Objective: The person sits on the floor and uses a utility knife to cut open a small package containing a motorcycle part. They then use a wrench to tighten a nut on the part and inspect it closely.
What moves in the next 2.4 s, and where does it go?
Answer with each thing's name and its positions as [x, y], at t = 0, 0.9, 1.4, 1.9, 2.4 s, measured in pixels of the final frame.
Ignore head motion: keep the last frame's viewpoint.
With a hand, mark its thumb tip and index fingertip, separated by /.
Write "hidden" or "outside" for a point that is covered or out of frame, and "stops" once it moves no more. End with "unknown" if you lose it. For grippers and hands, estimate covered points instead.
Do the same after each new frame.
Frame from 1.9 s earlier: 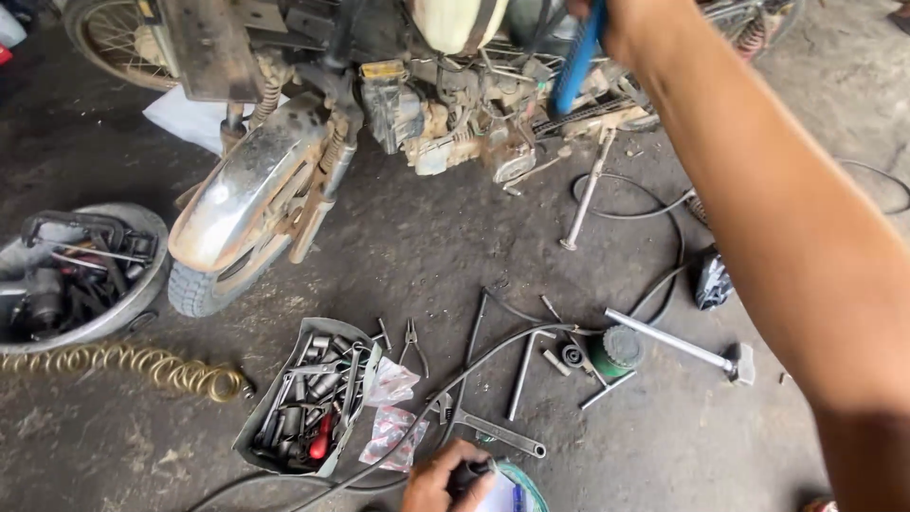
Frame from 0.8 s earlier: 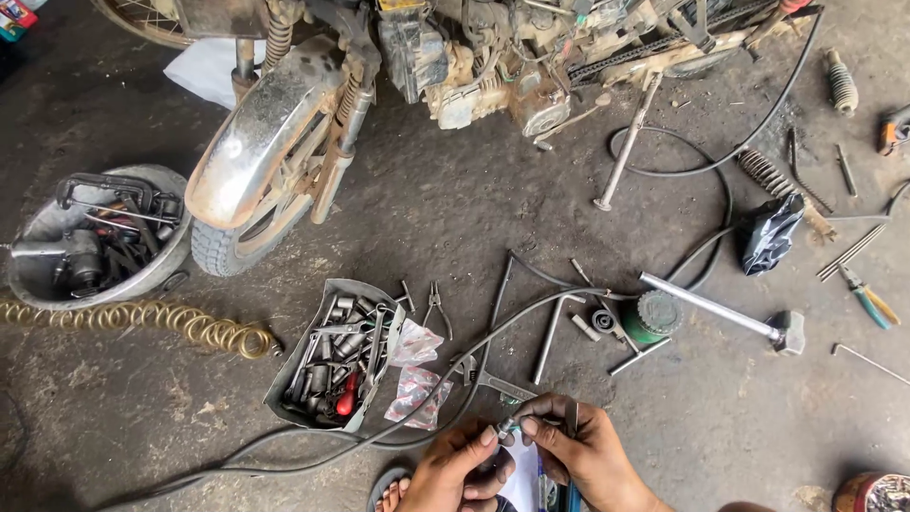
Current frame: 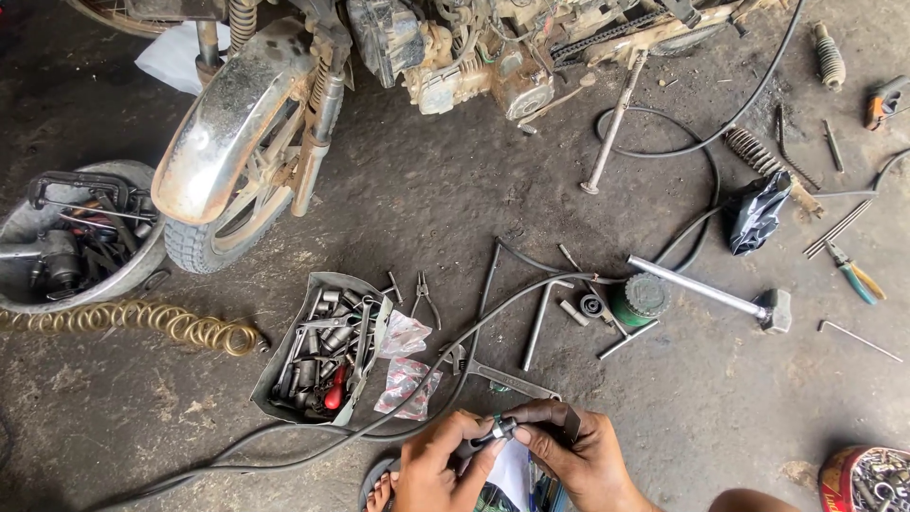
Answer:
black motorcycle mirror with threaded stem: [466, 447] [431, 446] [465, 439] [471, 443] [483, 449]
left hand: [493, 443]/[482, 432] [496, 454]/[491, 438] [498, 435]/[488, 425] [502, 442]/[492, 432] [508, 456]/[493, 439]
right hand: [525, 434]/[514, 420] [526, 422]/[516, 430] [537, 437]/[511, 411] [520, 462]/[514, 398] [529, 434]/[526, 417]

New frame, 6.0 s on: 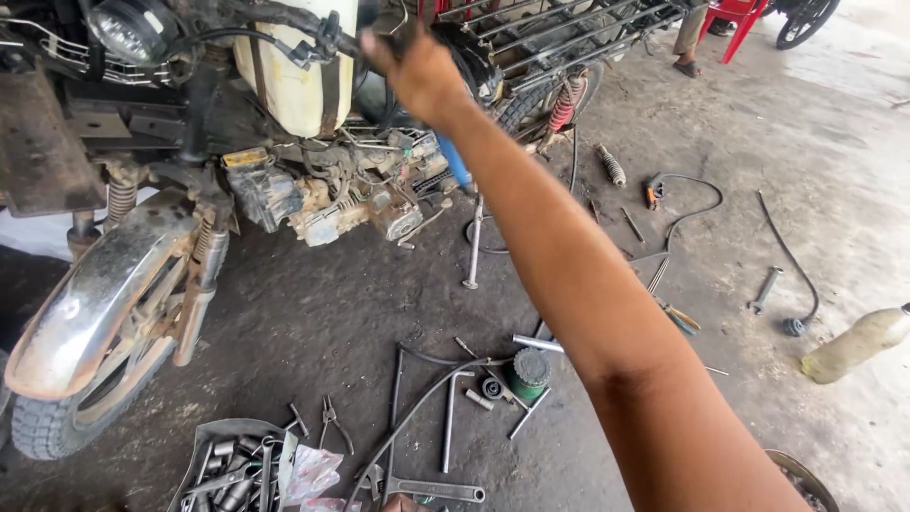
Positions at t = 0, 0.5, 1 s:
blue utility knife: [454, 159] [615, 212] [790, 244]
right hand: [361, 29]/[399, 25] [609, 137]/[630, 133] [739, 177]/[763, 152]

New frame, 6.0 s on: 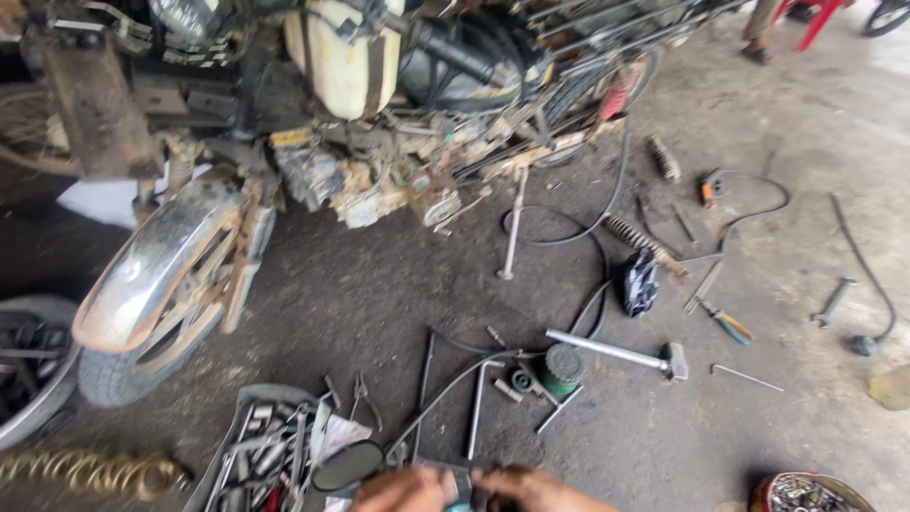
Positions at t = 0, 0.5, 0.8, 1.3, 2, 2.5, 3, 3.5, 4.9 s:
blue utility knife: hidden [516, 433] [522, 446] [528, 428] [528, 428] [528, 428] [528, 428] [528, 428] [494, 402]
black motorcycle mirror with threaded stem: hidden [397, 505] [385, 502] [381, 497] [388, 500] [389, 500] [390, 503] [386, 506] [396, 468]

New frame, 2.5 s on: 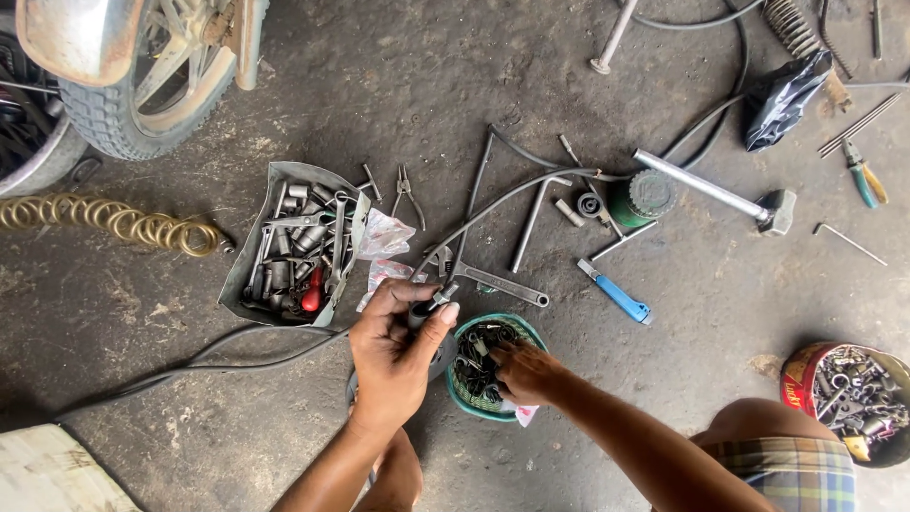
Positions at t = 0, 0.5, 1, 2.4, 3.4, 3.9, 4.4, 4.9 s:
blue utility knife: [616, 293] [616, 293] [616, 293] [569, 252] [534, 298] [506, 335] [493, 411] [493, 411]
black motorcycle mirror with threaded stem: [429, 338] [430, 342] [425, 343] [435, 297] [430, 302] [425, 306] [426, 315] [433, 332]
white paper slip: [522, 410] [530, 400] [528, 392] hidden [515, 367] [494, 376] [484, 405] [484, 405]
left hand: [449, 313]/[436, 295] [450, 317]/[437, 299] [440, 316]/[425, 300] [459, 290]/[448, 282] [462, 291]/[448, 282] [461, 289]/[445, 279] [468, 306]/[451, 292] [475, 328]/[455, 309]
right hand: [504, 389]/[505, 379] [511, 364]/[489, 357] [497, 355]/[486, 347] [565, 213]/[546, 227] [515, 241]/[507, 245] [498, 275]/[493, 267] [508, 272]/[503, 273] [532, 258]/[512, 230]

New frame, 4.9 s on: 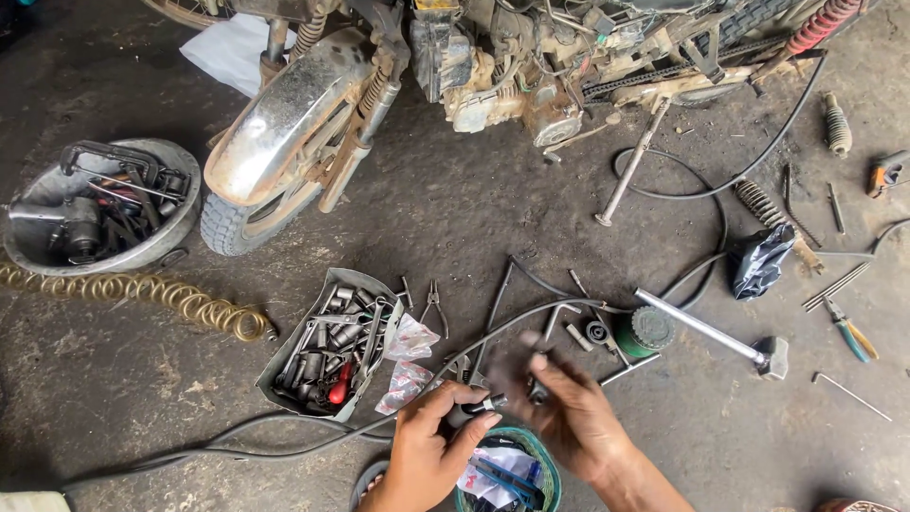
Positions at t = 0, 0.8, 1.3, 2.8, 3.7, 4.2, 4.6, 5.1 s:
black motorcycle mirror with threaded stem: [458, 418] [430, 435] [426, 440] [433, 444] [487, 434] [484, 437] [451, 409] [454, 350]
small black mirror mount: [537, 388] [526, 409] [531, 412] [527, 423] [551, 432] [551, 434] [576, 414] [577, 415]
left hand: [492, 419]/[478, 400] [501, 430]/[490, 412] [497, 431]/[487, 415] [503, 438]/[493, 425] [510, 434]/[502, 419] [518, 432]/[509, 416] [540, 420]/[529, 406] [550, 414]/[560, 398]
right hand: [541, 365]/[526, 343] [522, 424]/[512, 397] [531, 429]/[529, 400] [536, 438]/[523, 410] [549, 446]/[546, 415] [553, 454]/[550, 426] [567, 435]/[568, 406] [575, 427]/[571, 403]

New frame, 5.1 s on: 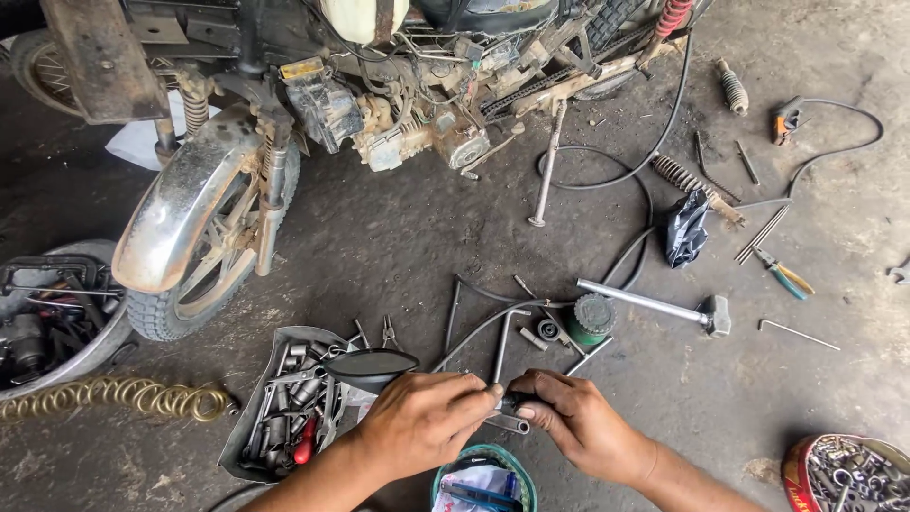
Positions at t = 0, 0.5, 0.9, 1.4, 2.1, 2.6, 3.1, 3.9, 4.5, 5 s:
black motorcycle mirror with threaded stem: [384, 370] [392, 383] [383, 403] [369, 380] [356, 437] [363, 399] [362, 395] [366, 396] [367, 408] [367, 430]
small black mirror mount: [520, 402] [534, 407] [536, 405] [524, 396] [516, 409] [513, 410] [516, 415] [515, 420] stops
left hand: [488, 409]/[493, 391] [494, 420]/[498, 396] [495, 419]/[493, 396] [485, 416]/[481, 409] [480, 423]/[473, 403] [470, 426]/[473, 417] [469, 430]/[480, 416] [470, 434]/[483, 415] [476, 443]/[478, 423] [481, 439]/[473, 423]
right hand: [520, 414]/[514, 392] [525, 418]/[521, 397] [523, 422]/[522, 402] [522, 415]/[509, 413] [507, 424]/[503, 405] [518, 403]/[508, 425] [518, 413]/[512, 425] [514, 423]/[512, 422] [504, 439]/[511, 418] [514, 436]/[512, 420]

